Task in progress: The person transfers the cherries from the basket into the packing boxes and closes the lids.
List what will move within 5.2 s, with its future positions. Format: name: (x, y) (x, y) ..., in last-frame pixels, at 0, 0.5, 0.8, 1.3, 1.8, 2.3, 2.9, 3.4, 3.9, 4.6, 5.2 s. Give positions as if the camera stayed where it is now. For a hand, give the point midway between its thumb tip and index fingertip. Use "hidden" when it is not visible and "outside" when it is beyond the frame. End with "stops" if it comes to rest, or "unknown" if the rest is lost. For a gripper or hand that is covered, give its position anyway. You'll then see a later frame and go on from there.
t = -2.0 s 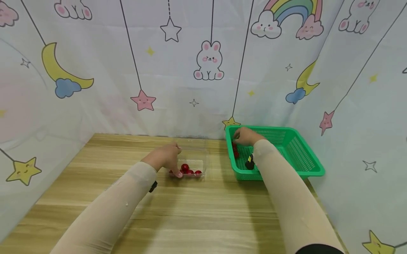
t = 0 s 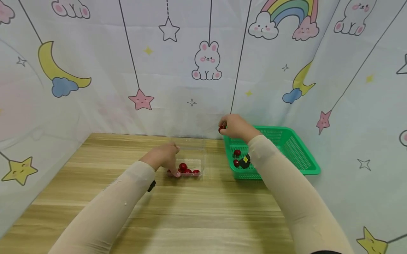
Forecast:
red cherry: (221, 128) (193, 152) (188, 162) (184, 167) (191, 167) stops
red cherry: (237, 153) (237, 153) (237, 153) (237, 153) (237, 153) (237, 153) (237, 153) (250, 159) (246, 151) (215, 147) hidden
right hand: (215, 131) (190, 151) (186, 160) (182, 165) (196, 147) (230, 136) (240, 152) (243, 156) (238, 149) (208, 146) (190, 161)

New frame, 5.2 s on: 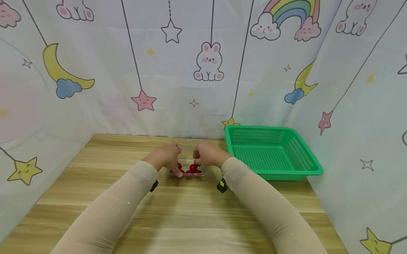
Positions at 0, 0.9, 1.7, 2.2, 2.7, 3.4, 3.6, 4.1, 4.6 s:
red cherry: (239, 163) (239, 163) (239, 163) (239, 163) (239, 161) (219, 146) (205, 154) (199, 165) (199, 164)
right hand: (192, 161) (181, 162) (224, 146) (232, 159) (232, 165) (212, 147) (200, 156) (194, 164) (197, 150)

